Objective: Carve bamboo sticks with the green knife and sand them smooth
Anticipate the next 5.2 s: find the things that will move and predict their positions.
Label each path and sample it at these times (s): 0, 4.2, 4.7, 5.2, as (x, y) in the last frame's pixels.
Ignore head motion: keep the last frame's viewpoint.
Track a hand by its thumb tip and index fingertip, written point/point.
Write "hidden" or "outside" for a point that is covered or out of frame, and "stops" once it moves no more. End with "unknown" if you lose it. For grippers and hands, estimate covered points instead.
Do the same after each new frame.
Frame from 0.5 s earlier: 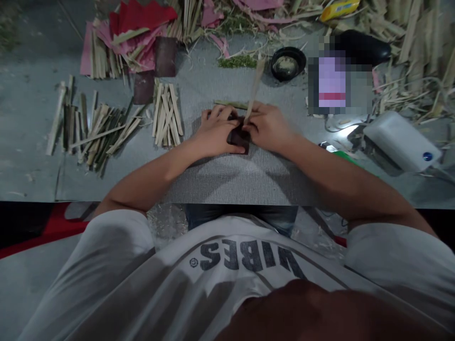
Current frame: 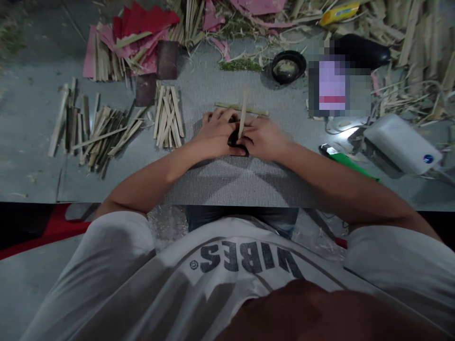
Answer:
thin flat bamboo stick: (243, 114) (254, 93) (255, 93) (242, 114)

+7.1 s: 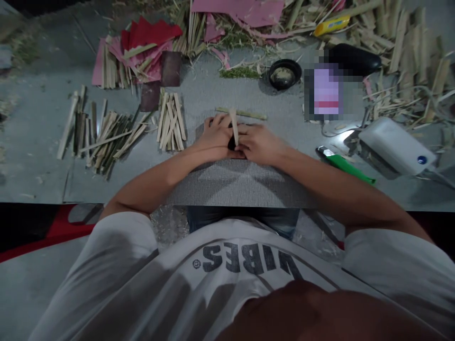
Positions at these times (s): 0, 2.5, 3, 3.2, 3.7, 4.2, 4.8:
thin flat bamboo stick: (235, 127) hidden hidden (239, 122) (269, 101) (264, 107) (274, 111)
left hand: (242, 156)/(243, 135) (243, 155)/(242, 136) (243, 155)/(242, 133) (244, 155)/(243, 134) (251, 145)/(243, 129) (247, 136)/(244, 141) (245, 134)/(243, 134)

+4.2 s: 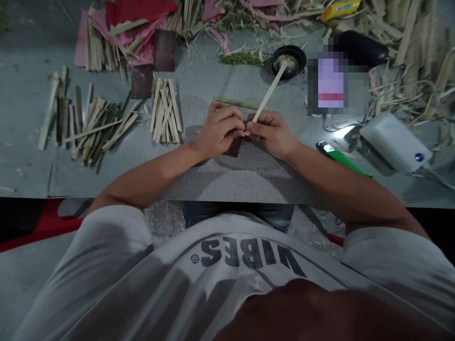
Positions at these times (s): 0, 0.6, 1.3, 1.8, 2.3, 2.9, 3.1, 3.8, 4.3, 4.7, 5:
thin flat bamboo stick: (266, 99) (276, 104) (258, 109) (265, 124) (270, 126) (271, 121) (261, 131) (338, 93) (313, 107) (295, 117) (284, 123)
left hand: (247, 130)/(243, 135) (245, 127)/(243, 127) (234, 110)/(235, 118) (245, 129)/(243, 113) (235, 149)/(240, 128) (236, 152)/(239, 127) (236, 151)/(240, 127) (234, 151)/(241, 122) stops
right hand: (244, 120)/(250, 135) (258, 107)/(249, 122) (261, 118)/(254, 117) (247, 125)/(247, 128) (252, 131)/(246, 135) (251, 128)/(246, 133) (248, 133)/(244, 139) (308, 113)/(307, 111) unknown

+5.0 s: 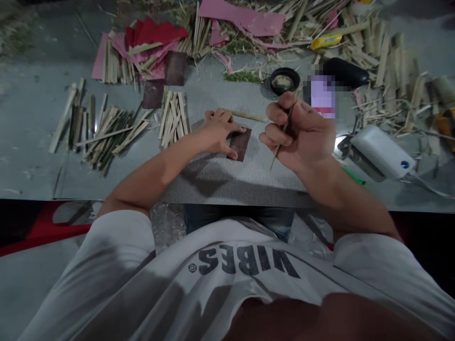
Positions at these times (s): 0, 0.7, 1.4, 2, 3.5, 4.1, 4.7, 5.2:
thin flat bamboo stick: (284, 131) (283, 119) (271, 133) (266, 137) (269, 130) (261, 137) (267, 133) (261, 140)
right hand: (250, 113)/(245, 120) (259, 116)/(265, 121) (257, 133)/(253, 136) (249, 137)/(245, 143) (252, 136)/(247, 142) (246, 141)/(243, 146) (250, 139)/(245, 143) (247, 143)/(244, 149)

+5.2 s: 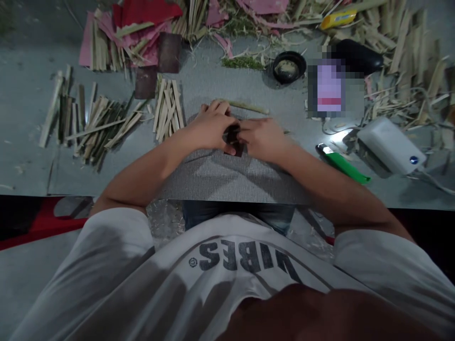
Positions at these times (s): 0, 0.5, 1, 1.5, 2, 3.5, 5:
thin flat bamboo stick: (262, 134) (267, 127) (266, 128) (259, 127) (247, 106) (249, 110) (225, 130)
left hand: (231, 152)/(236, 129) (231, 152)/(236, 130) (232, 153)/(237, 127) (249, 103)/(232, 111) (230, 66)/(224, 84) (239, 154)/(238, 131) (232, 155)/(237, 130)
right hand: (247, 137)/(243, 143) (247, 134)/(246, 139) (249, 125)/(243, 127) (246, 114)/(254, 124) (248, 130)/(248, 139) (242, 133)/(236, 136) (234, 141)/(235, 144)

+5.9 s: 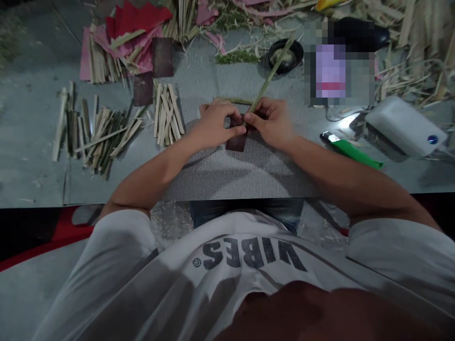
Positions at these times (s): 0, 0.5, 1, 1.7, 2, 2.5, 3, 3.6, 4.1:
thin flat bamboo stick: (269, 79) (270, 83) (270, 106) (266, 119) (264, 120) (269, 117) (260, 123) (263, 118) (259, 124)
left hand: (241, 130)/(238, 126) (236, 112)/(238, 124) (238, 117)/(237, 125) (237, 147)/(242, 127) stops
right hand: (238, 112)/(249, 117) (250, 111)/(247, 115) (249, 113)/(248, 120) (250, 127)/(247, 131) (253, 125)/(245, 128) (253, 125)/(246, 130) (247, 128)/(241, 133) stops

